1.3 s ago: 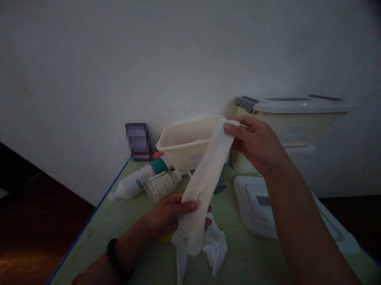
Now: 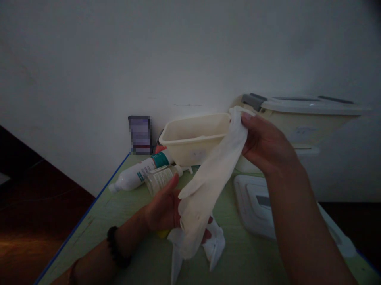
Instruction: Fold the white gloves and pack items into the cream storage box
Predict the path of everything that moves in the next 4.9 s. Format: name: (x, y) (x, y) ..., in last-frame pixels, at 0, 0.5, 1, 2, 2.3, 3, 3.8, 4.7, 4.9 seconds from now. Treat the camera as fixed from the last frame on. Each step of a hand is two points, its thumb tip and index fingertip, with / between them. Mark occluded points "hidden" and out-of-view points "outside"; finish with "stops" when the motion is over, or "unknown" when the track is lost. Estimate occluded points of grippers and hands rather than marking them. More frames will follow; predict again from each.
white rubber glove: (213, 178) (212, 180) (201, 181) (190, 171) (191, 172) (198, 203) (193, 197) (206, 200) (204, 201)
left hand: (179, 176)/(210, 200) (194, 196)/(207, 206) (192, 185)/(206, 189) (188, 184)/(202, 187) (188, 185)/(199, 186) (192, 187)/(206, 189) (184, 173)/(188, 179) (206, 209)/(198, 191) (203, 208)/(198, 187)
right hand: (238, 115)/(235, 118) (229, 121)/(232, 122) (209, 134)/(214, 133) (185, 215)/(179, 211) (174, 207)/(183, 219) (201, 180)/(198, 180) (194, 175)/(192, 173) (213, 179)/(214, 174) (218, 175)/(213, 172)

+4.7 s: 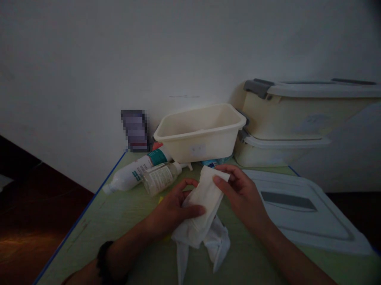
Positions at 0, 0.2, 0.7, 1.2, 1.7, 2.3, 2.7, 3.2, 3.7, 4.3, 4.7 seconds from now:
white rubber glove: (207, 199) (205, 200) (198, 196) (200, 199) (202, 198) (202, 203) (202, 205) stops
left hand: (207, 210)/(198, 190) (203, 209)/(198, 186) (199, 206)/(200, 181) (200, 209)/(201, 182) (200, 207)/(202, 184) (200, 203)/(202, 187) (199, 197)/(200, 180) (201, 201)/(207, 188) (198, 192)/(202, 185) (197, 192)/(201, 188) (195, 185)/(194, 184)
right hand: (213, 177)/(214, 171) (219, 172)/(213, 169) (210, 185)/(209, 171) (213, 185)/(212, 168) (216, 182)/(213, 173) (210, 186)/(204, 176) (214, 183)/(205, 174) (218, 183)/(205, 170) (207, 183)/(205, 176) (208, 184)/(205, 176) (209, 181)/(208, 176)

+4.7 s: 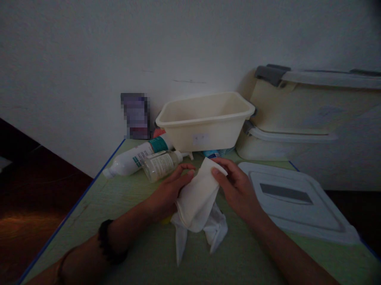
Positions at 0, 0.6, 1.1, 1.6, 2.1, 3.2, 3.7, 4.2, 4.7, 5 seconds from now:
white rubber glove: (199, 193) (203, 197) (205, 193) (206, 195) (210, 193) (210, 185) (209, 186) (207, 183) (206, 187) (206, 189)
left hand: (196, 172)/(194, 172) (204, 181)/(197, 184) (203, 182)/(197, 171) (206, 185)/(202, 178) (211, 205)/(210, 204) (210, 207)/(212, 200) (211, 210)/(214, 209) (208, 206)/(211, 201) (208, 207)/(211, 200) (186, 166)/(216, 196)
right hand: (211, 169)/(209, 164) (213, 167)/(212, 163) (217, 165)/(216, 160) (209, 171)/(216, 157) (209, 169)/(212, 166) (217, 166)/(221, 158) (216, 166)/(220, 158) (216, 166)/(212, 160) (214, 168)/(211, 164) (215, 171)/(213, 158)

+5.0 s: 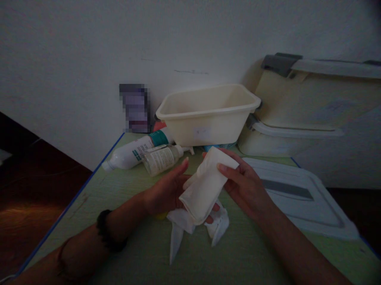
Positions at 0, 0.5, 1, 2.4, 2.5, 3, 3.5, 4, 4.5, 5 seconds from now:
white rubber glove: (207, 184) (205, 189) (203, 193) (205, 196) (206, 196) (202, 187) (207, 187) (206, 181) (207, 182) (210, 182)
left hand: (187, 160)/(217, 191) (197, 172)/(216, 190) (200, 178)/(211, 194) (207, 187)/(210, 197) (207, 185)/(209, 197) (204, 178)/(209, 180) (208, 211)/(211, 194) (210, 208)/(212, 198) (209, 210)/(212, 207) (199, 176)/(217, 185)
right hand: (216, 165)/(215, 152) (214, 169)/(213, 154) (206, 173)/(210, 160) (207, 169)/(213, 164) (209, 168)/(213, 164) (208, 168)/(205, 168) (211, 165)/(205, 167) (213, 163)/(205, 164) (215, 161)/(207, 162) (218, 158)/(209, 158)

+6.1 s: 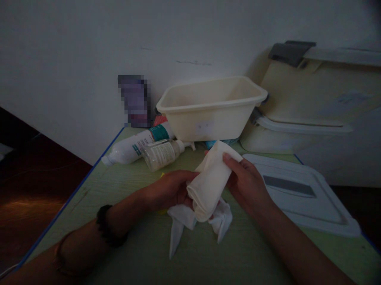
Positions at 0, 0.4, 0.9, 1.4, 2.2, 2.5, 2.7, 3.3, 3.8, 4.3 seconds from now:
left hand: (201, 176)/(214, 192) (202, 184)/(212, 187) (212, 199)/(214, 199) (211, 205)/(211, 200) (210, 205)/(211, 194) (211, 202)/(210, 195) (210, 192)/(210, 194) (212, 192)/(215, 199) (209, 195)/(210, 198) (211, 190)/(213, 196)
right hand: (221, 153)/(213, 152) (222, 153)/(213, 152) (220, 155)/(211, 153) (218, 155)/(212, 153) (218, 155)/(213, 157) (218, 155)/(213, 156) (218, 156)/(214, 158) (222, 154)/(215, 152) (237, 146)/(222, 146) (217, 157)/(209, 159)

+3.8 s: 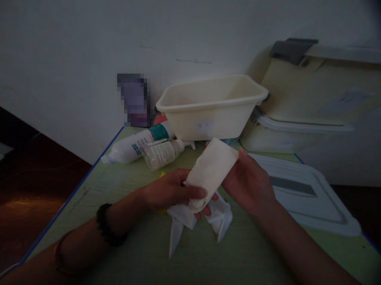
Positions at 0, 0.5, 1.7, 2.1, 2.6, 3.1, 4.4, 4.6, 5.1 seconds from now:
white rubber glove: (211, 172) (207, 173) (213, 167) (213, 167) (214, 166) (209, 169) (205, 171) (206, 171) (202, 171)
left hand: (209, 195)/(210, 197) (211, 190)/(213, 195) (211, 189)/(214, 195) (211, 189)/(214, 194) (211, 188)/(212, 194) (212, 200)/(213, 197) (211, 198)/(214, 190) (211, 195)/(214, 189) (210, 194)/(210, 189)
right hand: (238, 145)/(222, 146) (217, 156)/(209, 159) (219, 158)/(215, 151) (215, 161)/(213, 156) (215, 160)/(214, 154) (215, 165)/(210, 156) (217, 170)/(207, 152) (216, 169)/(210, 155) (216, 172)/(202, 165)

